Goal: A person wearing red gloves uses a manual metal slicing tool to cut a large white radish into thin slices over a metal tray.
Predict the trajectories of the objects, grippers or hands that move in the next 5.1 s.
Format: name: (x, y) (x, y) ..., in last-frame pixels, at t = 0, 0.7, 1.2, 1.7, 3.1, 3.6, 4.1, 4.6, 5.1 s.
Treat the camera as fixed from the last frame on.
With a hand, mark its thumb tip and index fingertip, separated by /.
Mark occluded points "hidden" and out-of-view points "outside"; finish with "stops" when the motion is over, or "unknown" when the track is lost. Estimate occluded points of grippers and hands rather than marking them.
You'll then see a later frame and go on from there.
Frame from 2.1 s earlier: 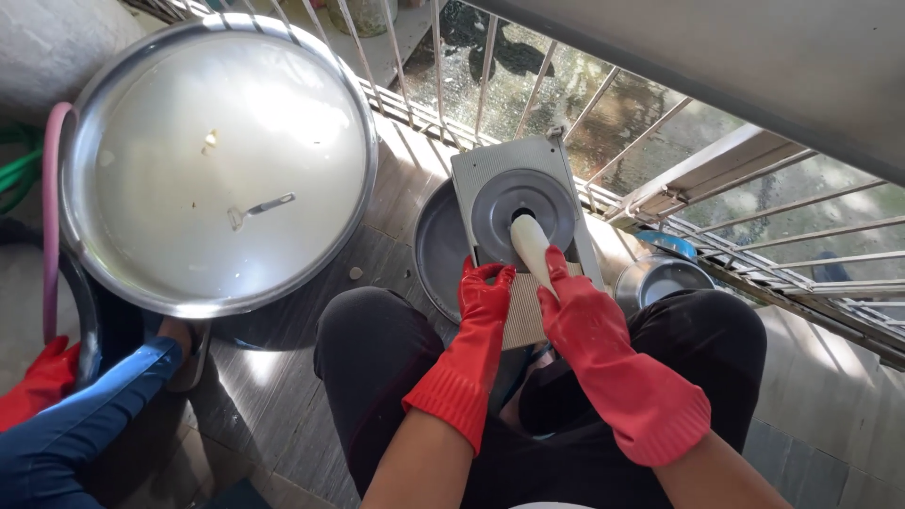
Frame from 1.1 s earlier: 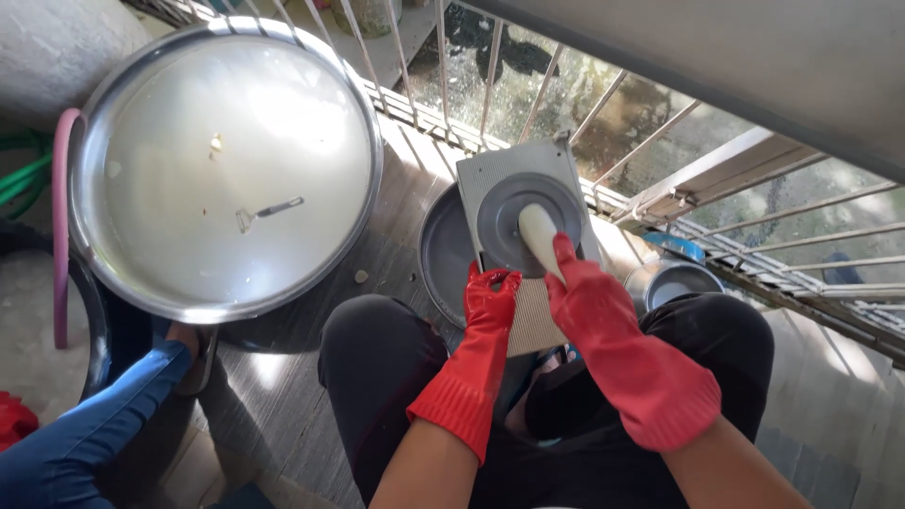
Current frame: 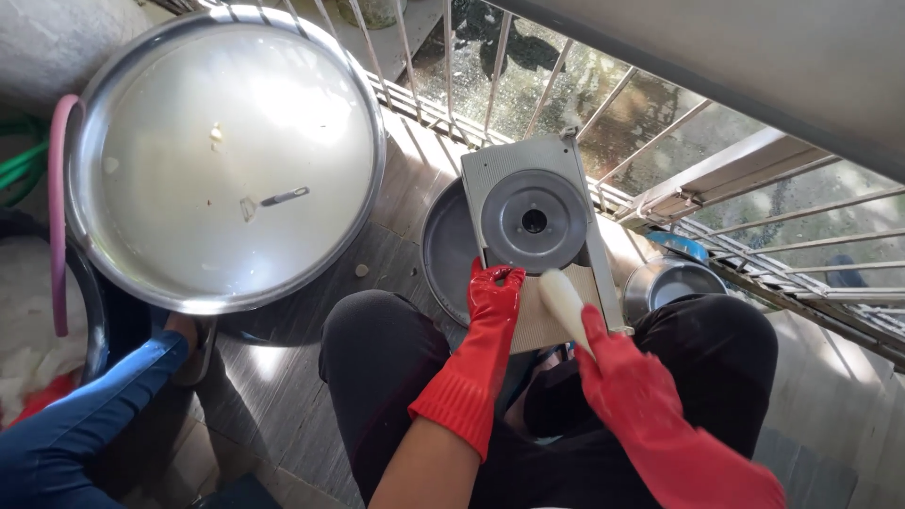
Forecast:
peeled white radish: (568, 308) (550, 251) (558, 266) (568, 294) (566, 308) (568, 309) (566, 297) (562, 266) (557, 260)
right hand: (578, 344)/(586, 301) (561, 292)/(567, 256) (570, 303)/(569, 284) (581, 336)/(587, 287) (578, 350)/(584, 299) (579, 348)/(586, 299) (575, 336)/(584, 289) (567, 310)/(580, 268) (561, 306)/(573, 268)

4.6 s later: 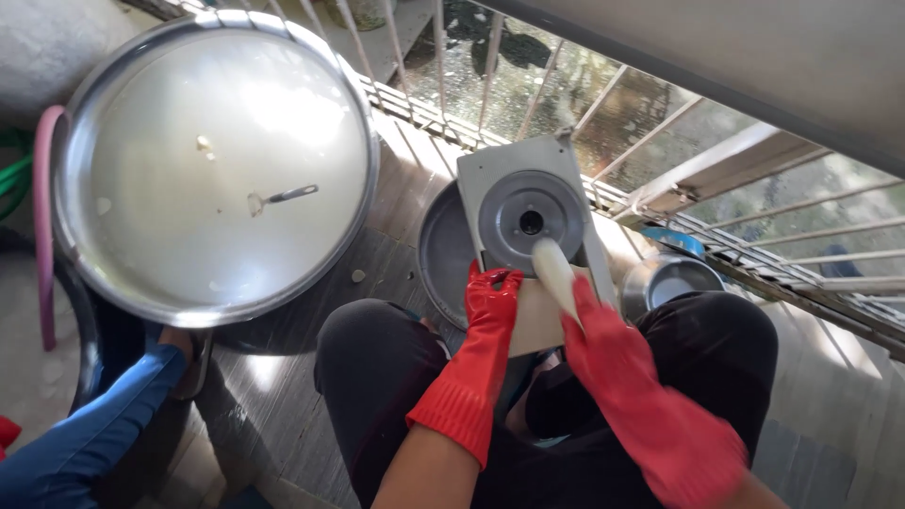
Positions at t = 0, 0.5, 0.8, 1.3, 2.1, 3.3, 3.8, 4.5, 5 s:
peeled white radish: (557, 277) (552, 271) (566, 305) (568, 313) (554, 277) (561, 267) (546, 240) (571, 314) (559, 311)
right hand: (563, 321)/(574, 279) (557, 317)/(568, 279) (578, 349)/(582, 302) (582, 353)/(590, 305) (564, 313)/(572, 276) (570, 304)/(580, 263) (553, 272)/(562, 243) (581, 347)/(586, 306) (569, 341)/(576, 297)

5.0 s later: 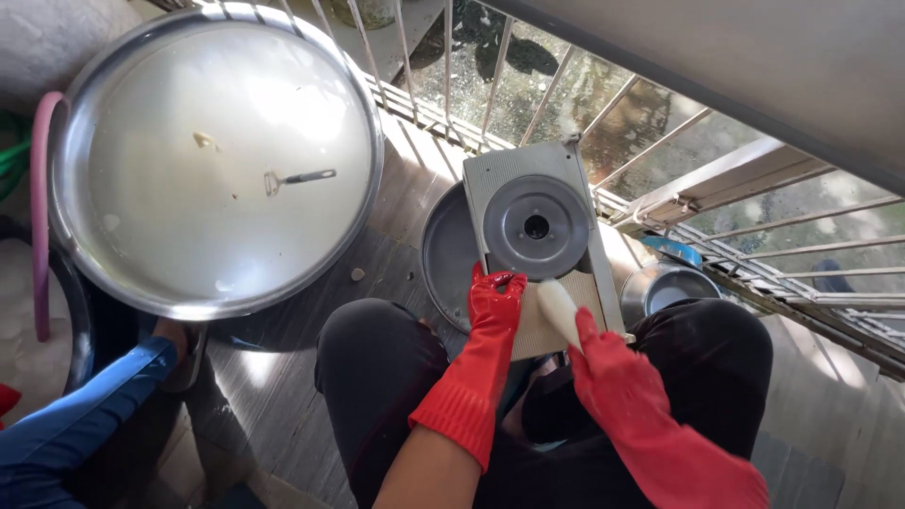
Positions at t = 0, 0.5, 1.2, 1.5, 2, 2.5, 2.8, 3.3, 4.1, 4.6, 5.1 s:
peeled white radish: (563, 314) (552, 291) (562, 308) (549, 282) (566, 312) (574, 314) (564, 285) (572, 315) (553, 268) (558, 296) (568, 313)
right hand: (572, 344)/(581, 300) (560, 325)/(571, 291) (568, 338)/(579, 299) (558, 317)/(566, 282) (573, 342)/(585, 304) (579, 340)/(592, 299) (569, 320)/(581, 288) (575, 344)/(587, 306) (561, 300)/(572, 270) (563, 331)/(575, 295) (570, 337)/(585, 299)

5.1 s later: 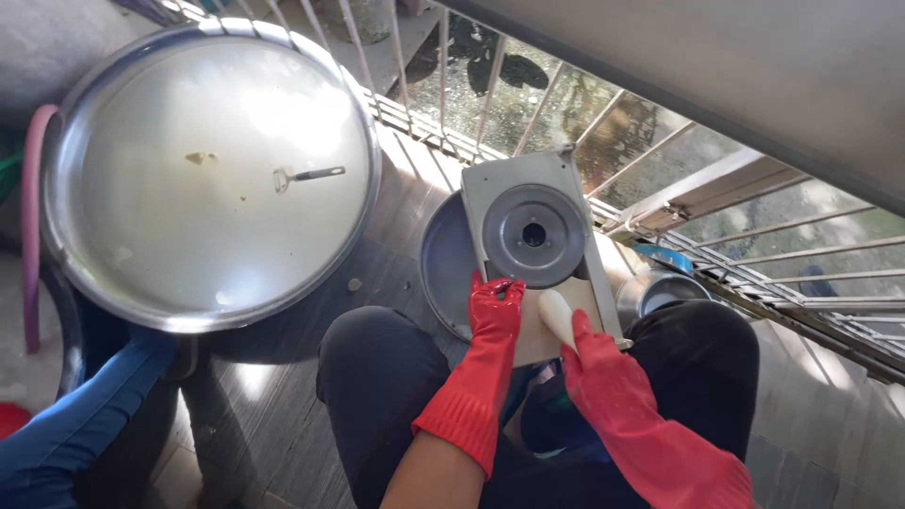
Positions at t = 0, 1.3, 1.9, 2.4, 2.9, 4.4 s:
peeled white radish: (561, 320) (555, 308) (543, 289) (540, 264) (531, 253) (547, 316)
right hand: (564, 343)/(577, 306) (569, 344)/(574, 302) (558, 329)/(563, 286) (547, 300)/(553, 265) (544, 293)/(547, 255) (564, 355)/(566, 309)

